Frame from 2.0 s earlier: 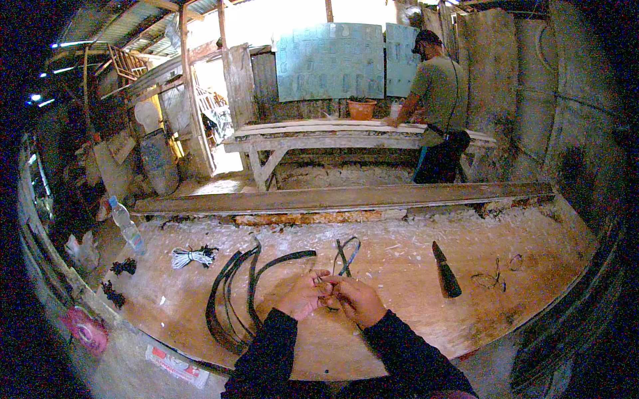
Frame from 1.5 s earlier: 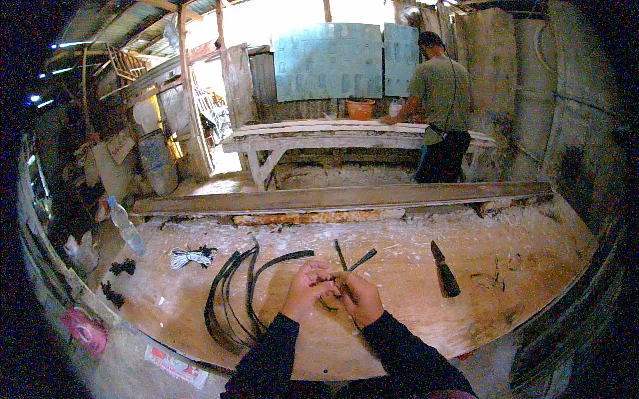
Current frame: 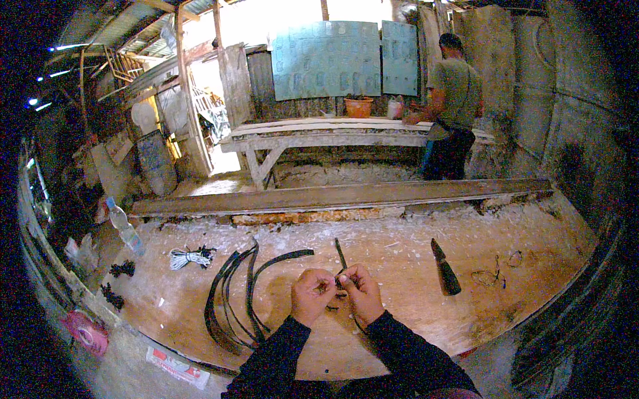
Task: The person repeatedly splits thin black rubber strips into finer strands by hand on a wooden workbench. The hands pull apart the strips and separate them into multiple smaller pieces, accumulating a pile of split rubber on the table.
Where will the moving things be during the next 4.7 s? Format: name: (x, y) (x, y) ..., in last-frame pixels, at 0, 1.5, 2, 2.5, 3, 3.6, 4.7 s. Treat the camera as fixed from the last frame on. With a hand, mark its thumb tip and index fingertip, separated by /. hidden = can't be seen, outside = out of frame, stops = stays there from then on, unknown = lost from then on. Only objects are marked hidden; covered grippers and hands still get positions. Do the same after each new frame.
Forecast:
left hand: (332, 284)/(330, 279) (334, 283)/(327, 274) (332, 279)/(326, 273) (333, 279)/(334, 275) (336, 282)/(336, 275) (323, 274)/(325, 274) (335, 291)/(335, 290)
right hand: (341, 276)/(341, 278) (339, 283)/(339, 280) (339, 283)/(340, 282) (342, 281)/(338, 280) (342, 282)/(343, 280) (337, 285)/(347, 283) (340, 290)/(346, 287)

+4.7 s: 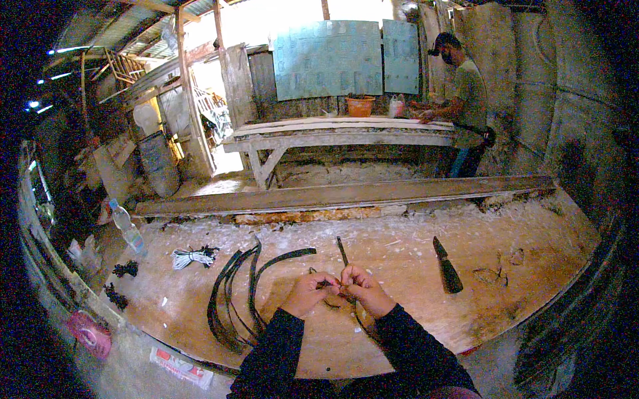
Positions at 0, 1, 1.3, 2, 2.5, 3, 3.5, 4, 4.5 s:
thin black rubber strip: (334, 286) (344, 270) (339, 268) (340, 271) (348, 277) (325, 273) (325, 279) (329, 282) (337, 278)
left hand: (338, 289)/(337, 288) (341, 288)/(339, 278) (320, 271)/(319, 272) (329, 278)/(325, 280) (339, 294)/(333, 294) (307, 266)/(305, 270) (313, 270)/(310, 272) (322, 273)/(319, 272) (328, 280)/(327, 278)
right hand: (342, 288)/(348, 284) (361, 262)/(358, 259) (368, 258)/(365, 253) (354, 271)/(358, 258) (368, 259)/(371, 256) (347, 284)/(348, 285) (345, 290)/(339, 288) (341, 300)/(342, 296) (348, 283)/(353, 279)

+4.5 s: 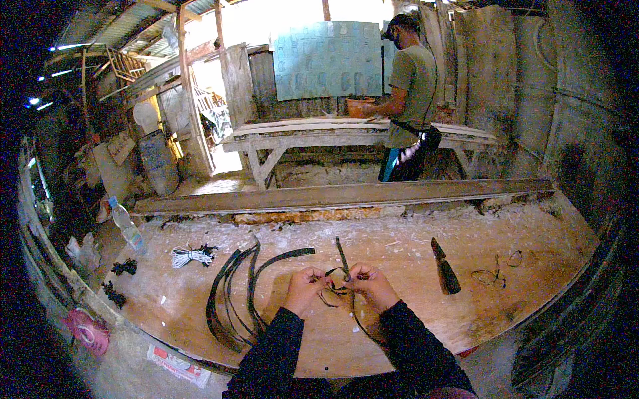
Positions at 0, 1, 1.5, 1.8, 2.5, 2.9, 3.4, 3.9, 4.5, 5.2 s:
thin black rubber strip: (336, 278) (339, 267) (317, 282) (322, 286) (353, 282) (360, 279) (323, 275) (326, 282) (348, 282) (336, 269)
left hand: (327, 280)/(326, 278) (321, 271)/(316, 272) (305, 267)/(305, 268) (314, 272)/(315, 272) (347, 300)/(345, 297) (350, 296)/(345, 297) (304, 266)/(299, 264) (313, 274)/(314, 273) (341, 292)/(341, 291) (320, 275)/(316, 279)
right hand: (347, 282)/(352, 279) (363, 263)/(363, 260) (334, 299)/(332, 302) (336, 308)/(334, 306) (357, 269)/(365, 271) (372, 259)/(373, 255) (344, 281)/(344, 280) (343, 292)/(344, 289) (357, 277)/(361, 271) (360, 266)/(361, 264)

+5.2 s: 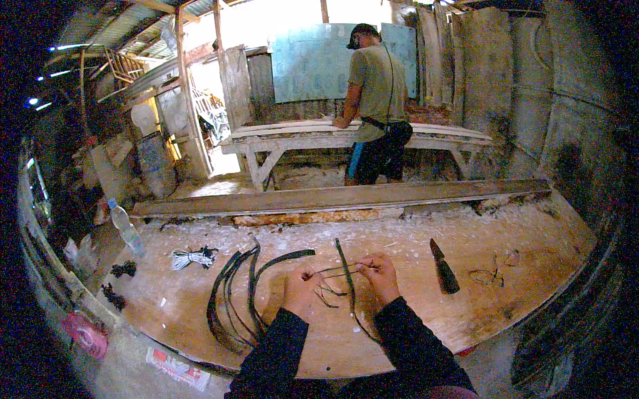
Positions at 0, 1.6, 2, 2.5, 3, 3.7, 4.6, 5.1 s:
thin black rubber strip: (336, 270) (358, 286) (346, 270) (318, 279) (318, 285) (324, 290) (351, 276) (316, 284)
left hand: (320, 276)/(316, 280) (349, 310)/(350, 309) (332, 281)/(331, 285) (305, 267)/(306, 268) (312, 270)/(310, 273) (322, 280)/(322, 279) (338, 287)/(336, 289) (305, 268)/(301, 270)
right hand: (360, 266)/(361, 265) (369, 269)/(366, 263) (367, 261)/(364, 257) (337, 291)/(335, 288) (331, 312)/(329, 309) (330, 310)/(336, 305) (365, 264)/(366, 265) (335, 304)/(329, 301)

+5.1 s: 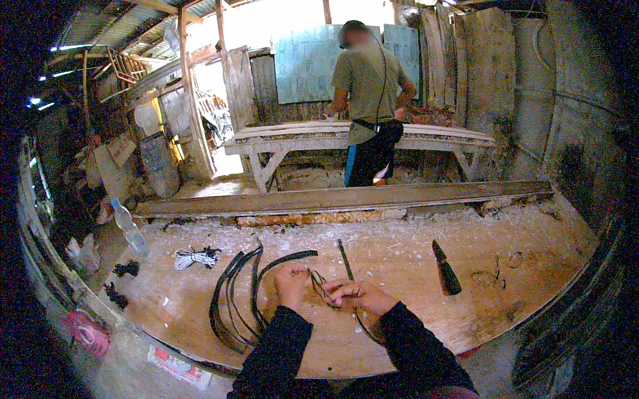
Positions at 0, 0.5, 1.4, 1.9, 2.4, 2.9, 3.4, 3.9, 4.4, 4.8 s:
thin black rubber strip: (318, 284) (330, 289) (357, 277) (322, 285) (340, 282) (367, 286) (350, 272) (314, 284) (321, 286) (318, 293)
left hand: (307, 269)/(304, 271) (321, 277)/(319, 277) (346, 291)/(344, 289) (309, 270)/(307, 274) (330, 281)/(329, 282) (357, 298)/(358, 302) (332, 280)/(332, 282) (301, 266)/(299, 273) (305, 272)/(303, 274) (303, 269)/(303, 264)
right hand: (337, 305)/(331, 301) (342, 300)/(344, 296) (369, 263)/(368, 263) (341, 297)/(337, 299) (348, 286)/(353, 286) (368, 271)/(371, 270) (363, 268)/(369, 268) (329, 305)/(334, 303) (340, 299)/(346, 298) (349, 312)/(364, 308)

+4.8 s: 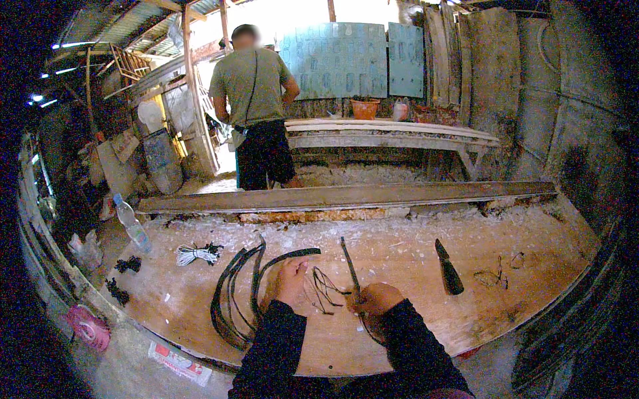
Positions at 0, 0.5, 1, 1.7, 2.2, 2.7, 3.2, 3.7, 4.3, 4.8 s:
thin black rubber strip: (356, 285) (339, 271) (330, 269) (362, 247) (343, 242) (333, 252) (327, 251) (323, 251) (316, 244) (320, 242)
left hand: (306, 266)/(306, 261) (333, 282)/(342, 275) (299, 260)/(302, 253) (306, 267)/(308, 261) (335, 274)/(337, 276) (340, 281)/(340, 279) (340, 279)/(342, 282) (328, 269)/(332, 275) (334, 271)/(336, 276) (334, 272)/(334, 276)
right hand: (351, 310)/(366, 307) (347, 294)/(347, 293) (366, 273)/(368, 283) (415, 242)/(411, 230) (350, 277)/(352, 276) (345, 280)/(348, 278) (345, 282)/(347, 282) (343, 290)/(339, 277) (351, 274)/(349, 273) (344, 282)/(344, 282)

